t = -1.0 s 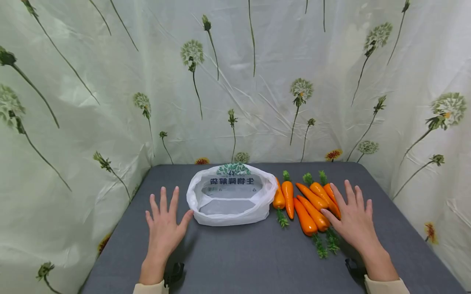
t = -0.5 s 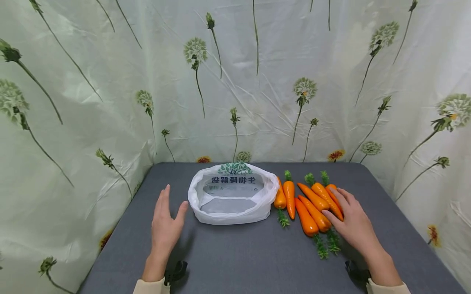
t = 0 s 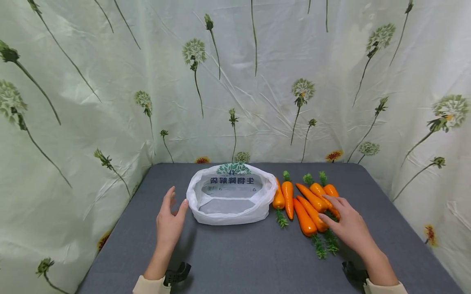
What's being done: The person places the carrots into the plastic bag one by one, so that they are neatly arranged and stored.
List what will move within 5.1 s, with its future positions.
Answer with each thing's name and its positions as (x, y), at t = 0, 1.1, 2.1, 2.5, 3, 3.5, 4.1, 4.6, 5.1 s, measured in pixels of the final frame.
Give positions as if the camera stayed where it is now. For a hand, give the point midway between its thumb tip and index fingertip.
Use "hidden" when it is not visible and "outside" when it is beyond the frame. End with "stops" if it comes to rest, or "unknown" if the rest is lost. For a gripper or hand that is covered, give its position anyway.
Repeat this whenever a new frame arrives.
orange toy carrot: (314, 215) (314, 215) (314, 212) (315, 205) (313, 188) (297, 180) (269, 166) (240, 162) (226, 174)
left hand: (176, 195) (186, 201) (187, 205) (187, 205) (186, 201) (185, 195) (186, 196) (184, 195) (179, 195)
right hand: (320, 207) (314, 217) (316, 218) (318, 212) (320, 193) (301, 186) (270, 173) (242, 170) (232, 178)

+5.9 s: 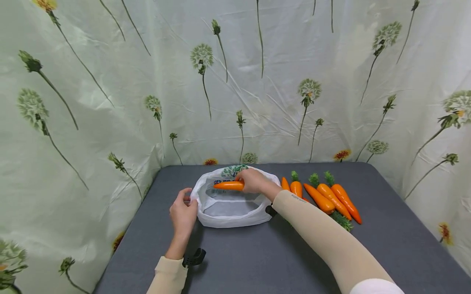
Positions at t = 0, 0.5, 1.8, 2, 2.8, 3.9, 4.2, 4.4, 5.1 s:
orange toy carrot: (286, 185) (286, 185) (286, 185) (286, 185) (286, 185) (286, 185) (284, 200) stops
right hand: (237, 187) (236, 186) (238, 178) (240, 174) (265, 172) (282, 192) (280, 192) (281, 193) (284, 195)

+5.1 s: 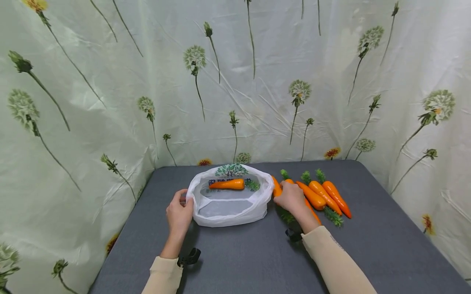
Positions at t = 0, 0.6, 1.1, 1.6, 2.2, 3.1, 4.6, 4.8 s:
orange toy carrot: (277, 188) (280, 182) (281, 179) (274, 168) (265, 159) (236, 158) (225, 192) (224, 195)
right hand: (278, 193) (280, 186) (281, 182) (274, 174) (264, 166) (237, 165) (231, 192) (230, 196)

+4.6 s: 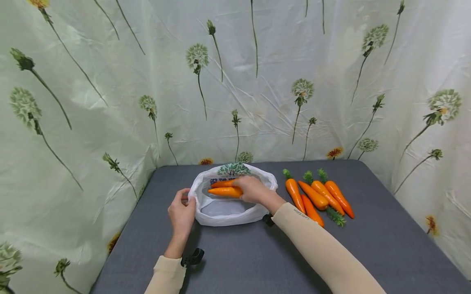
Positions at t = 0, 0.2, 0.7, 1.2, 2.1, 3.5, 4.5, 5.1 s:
right hand: (233, 192) (232, 195) (233, 193) (232, 193) (235, 185) (288, 196) (305, 214) (307, 213)

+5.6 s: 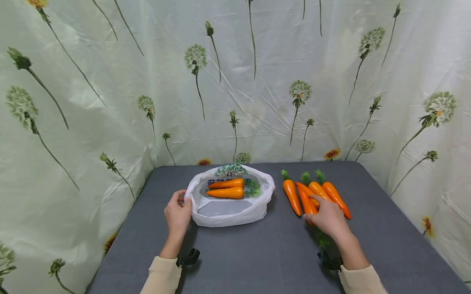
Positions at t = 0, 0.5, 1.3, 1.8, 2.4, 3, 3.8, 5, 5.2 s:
dark orange toy carrot: (308, 203) (307, 197) (297, 190) (288, 187) (280, 181) (262, 169) (237, 162) (227, 192) (225, 196)
right hand: (306, 208) (306, 202) (296, 194) (287, 193) (280, 186) (261, 175) (237, 168) (230, 197) (229, 200)

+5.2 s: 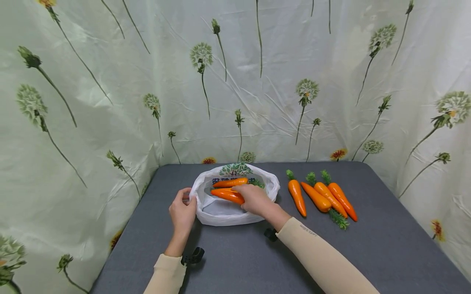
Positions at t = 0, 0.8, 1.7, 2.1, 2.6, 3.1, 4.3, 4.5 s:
right hand: (234, 200) (231, 205) (231, 197) (236, 190) (249, 188) (277, 184) (314, 200) (315, 202)

